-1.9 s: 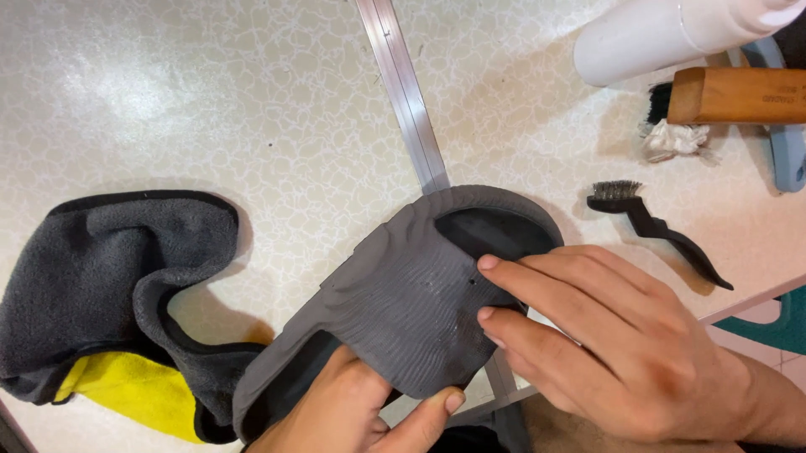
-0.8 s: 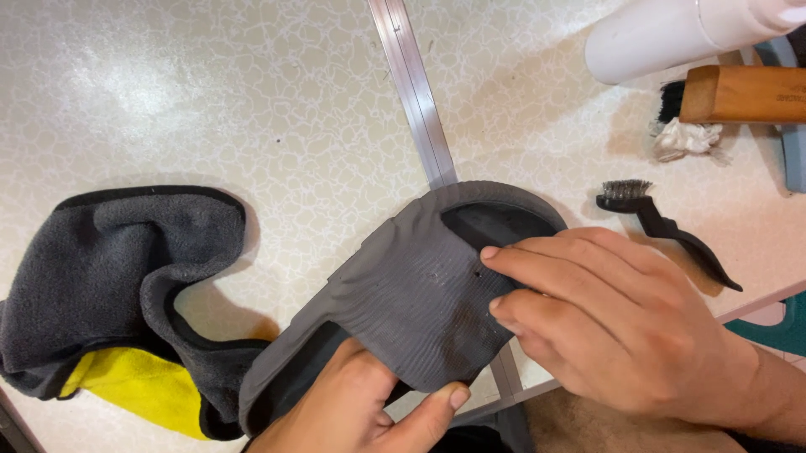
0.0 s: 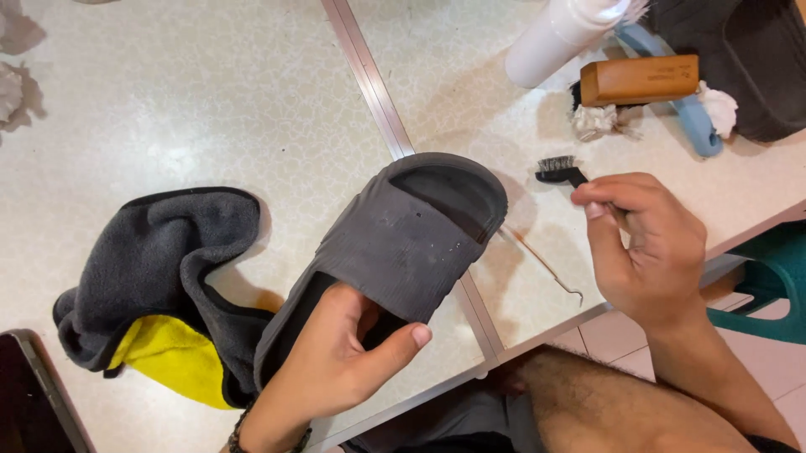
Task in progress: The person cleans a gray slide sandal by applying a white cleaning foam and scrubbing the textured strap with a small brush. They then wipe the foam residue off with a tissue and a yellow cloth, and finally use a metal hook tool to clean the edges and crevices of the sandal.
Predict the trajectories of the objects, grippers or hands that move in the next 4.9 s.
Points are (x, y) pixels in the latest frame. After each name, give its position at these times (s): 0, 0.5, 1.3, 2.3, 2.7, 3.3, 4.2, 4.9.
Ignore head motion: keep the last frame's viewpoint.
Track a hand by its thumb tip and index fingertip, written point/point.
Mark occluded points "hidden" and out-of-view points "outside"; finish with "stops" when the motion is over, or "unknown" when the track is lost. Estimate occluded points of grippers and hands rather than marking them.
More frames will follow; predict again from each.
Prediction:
gray slide sandal: (380, 264) (382, 271) (383, 269) (373, 264) (374, 259) (412, 294) (391, 259) (385, 259)
small black brush: (579, 181) (579, 181) (579, 181) (579, 181) (579, 181) (579, 181) (616, 183) (535, 183)
crumpled soiled tissue: (594, 121) (594, 121) (587, 156) (469, 232) (462, 207) (623, 174) (518, 127) (518, 127)
left hand: (425, 322)/(427, 270) (425, 328)/(431, 266) (411, 330)/(426, 270) (398, 337)/(423, 280) (394, 341)/(410, 270) (408, 364)/(421, 353) (408, 332)/(425, 279) (428, 311)/(399, 316)
right hand: (600, 198)/(590, 194) (626, 216)/(609, 212) (582, 175)/(575, 154) (474, 256)/(467, 240) (481, 219)/(463, 205) (648, 185)/(665, 174) (610, 195)/(612, 164) (473, 183)/(511, 209)

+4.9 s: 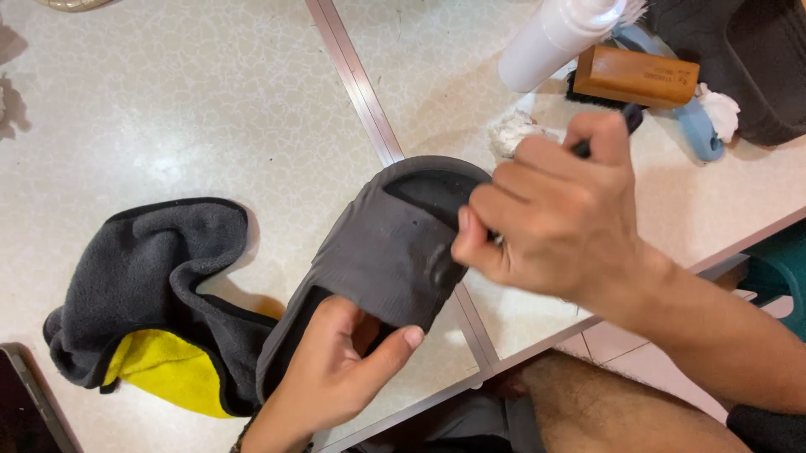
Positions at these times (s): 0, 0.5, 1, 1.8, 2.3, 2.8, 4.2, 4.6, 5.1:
small black brush: (529, 195) (511, 194) (555, 149) (623, 158) (623, 158) (623, 158) (584, 226) (521, 197) (521, 168)
white foam pump bottle: (554, 37) (554, 37) (554, 37) (577, 25) (499, 287) (678, 131) (614, 60) stops
left hand: (420, 325)/(390, 330) (414, 315)/(423, 293) (408, 318)/(417, 284) (414, 322)/(418, 276) (417, 321)/(423, 280) (416, 324)/(416, 269) (379, 325)/(389, 270) (346, 323)/(392, 252) (379, 296)/(398, 277)
right hand: (464, 194)/(505, 219) (454, 191)/(491, 223) (502, 139)/(518, 175) (561, 59)/outside (474, 308)/(461, 247) (647, 147)/(724, 60) (574, 232)/(550, 220) (517, 204)/(452, 232) (453, 208)/(457, 220)

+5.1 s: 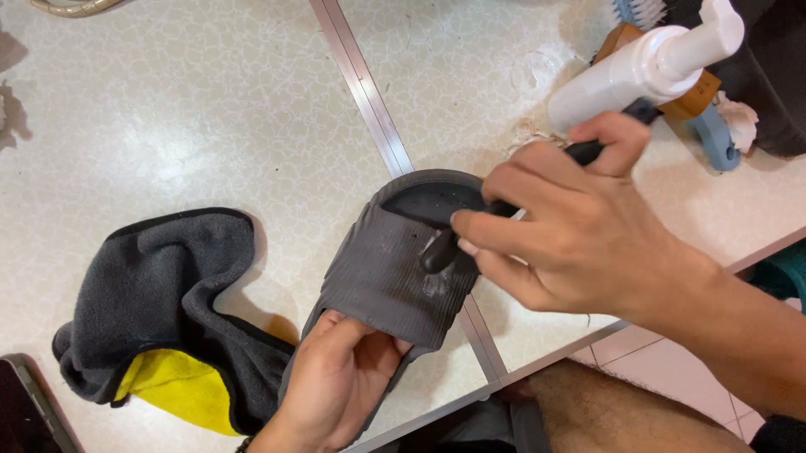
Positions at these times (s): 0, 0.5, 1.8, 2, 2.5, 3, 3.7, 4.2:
small black brush: (539, 185) (513, 231) (542, 178) (508, 192) (503, 243) (531, 199) (508, 193) (520, 218)
left hand: (390, 310)/(409, 292) (393, 302)/(401, 293) (402, 314)/(405, 323) (402, 314)/(412, 312) (404, 312)/(422, 314) (402, 306)/(421, 298) (403, 308)/(418, 313) (405, 315)/(418, 325)
right hand: (469, 228)/(473, 240) (433, 270)/(472, 271) (440, 222)/(479, 243) (429, 212)/(476, 238) (428, 245)/(465, 267) (442, 224)/(480, 257) (447, 191)/(479, 224) (444, 219)/(479, 252)

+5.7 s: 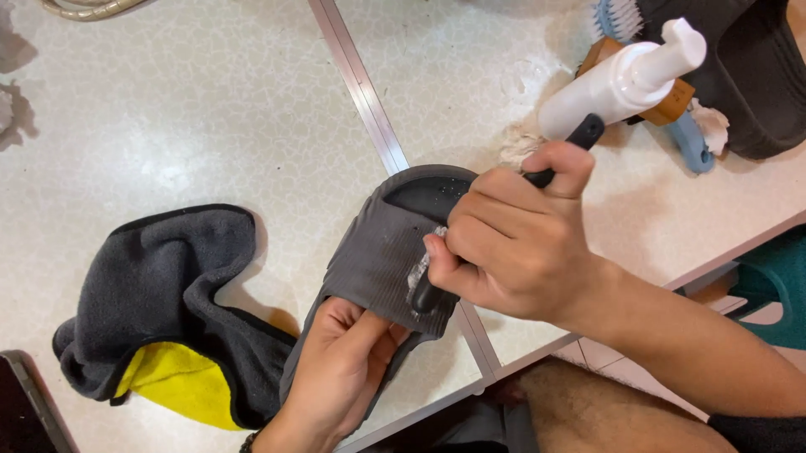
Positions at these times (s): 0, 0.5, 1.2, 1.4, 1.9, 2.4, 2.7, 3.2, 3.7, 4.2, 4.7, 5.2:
small black brush: (506, 214) (547, 201) (541, 261) (569, 186) (554, 184) (523, 240) (515, 233) (530, 169) (508, 177) (482, 231) (504, 180) (494, 170)
left hand: (402, 299)/(416, 299) (402, 299)/(418, 290) (403, 298)/(420, 298) (401, 296)/(419, 285) (403, 299)/(416, 294) (403, 297)/(420, 289) (414, 300)/(429, 276) (415, 303)/(425, 287) (416, 303)/(426, 285) (418, 304)/(427, 300) (420, 301)/(430, 279) (417, 300)/(422, 303)
right hand: (446, 204)/(469, 234) (470, 213)/(495, 248) (487, 254)/(496, 284) (502, 192)/(519, 225) (499, 186)/(519, 221) (464, 231)/(492, 267) (454, 233)/(482, 264) (460, 187)/(492, 223) (452, 183)/(489, 217) (427, 230)/(468, 258) (430, 203)/(470, 238) (429, 184)/(470, 218)

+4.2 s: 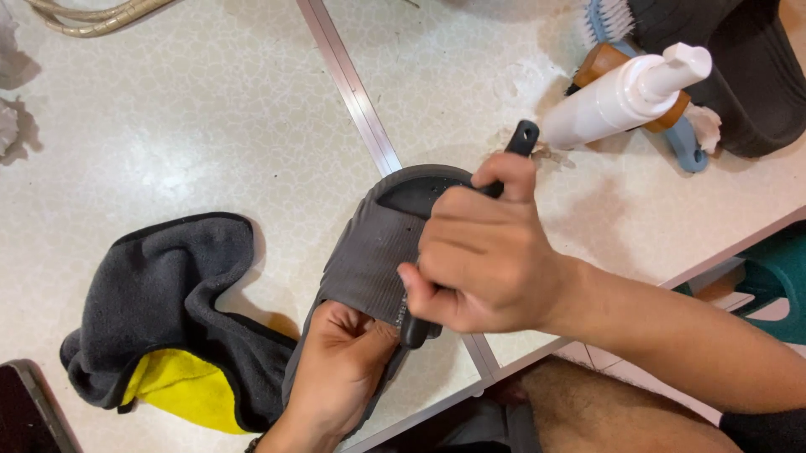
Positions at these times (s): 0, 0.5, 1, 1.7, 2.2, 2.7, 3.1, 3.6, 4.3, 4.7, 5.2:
small black brush: (469, 234) (488, 183) (478, 173) (488, 197) (457, 200) (491, 164) (467, 214) (499, 173) (491, 229) (509, 187) (499, 221)
left hand: (411, 306)/(419, 303) (412, 304)/(422, 281) (409, 303)/(414, 305) (405, 304)/(409, 296) (404, 305)/(398, 316) (407, 307)/(415, 296) (408, 324)/(413, 312) (405, 328)/(405, 303) (354, 298)/(386, 292) (348, 297)/(378, 295) (336, 291)/(365, 300)
right hand: (414, 234)/(456, 261) (416, 207)/(457, 241) (415, 188)/(457, 221) (417, 213)/(449, 247) (401, 213)/(443, 240) (417, 192)/(458, 226) (413, 216)/(447, 241) (427, 195)/(464, 227) (436, 226)/(474, 257) (449, 195)/(485, 229) (432, 234)/(466, 261)

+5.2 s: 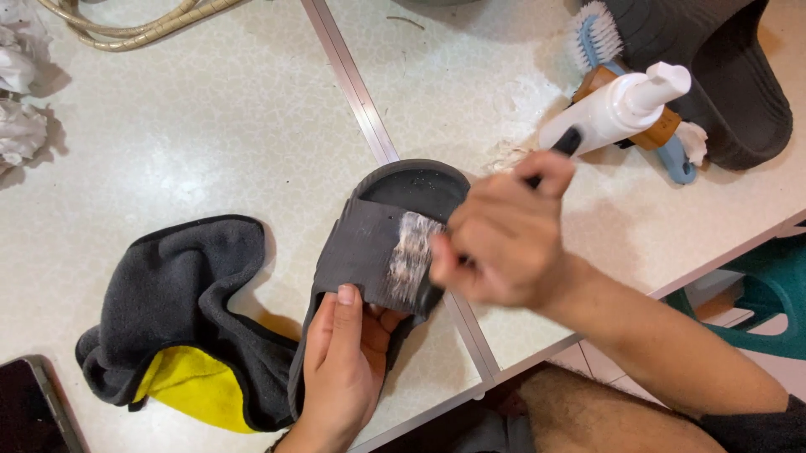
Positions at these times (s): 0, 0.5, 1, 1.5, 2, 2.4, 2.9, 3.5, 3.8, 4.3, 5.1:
small black brush: (499, 219) (510, 162) (504, 216) (517, 159) (499, 209) (496, 176) (471, 209) (468, 176) (466, 148) (443, 186) (465, 162)
right hand: (437, 231)/(469, 258) (459, 181)/(490, 213) (456, 210)/(476, 240) (463, 174)/(489, 205) (452, 221)/(478, 243) (449, 191)/(479, 222) (416, 219)/(458, 244) (406, 197)/(440, 227) (403, 178)/(440, 208) (394, 198)/(428, 223) (404, 187)/(437, 217)

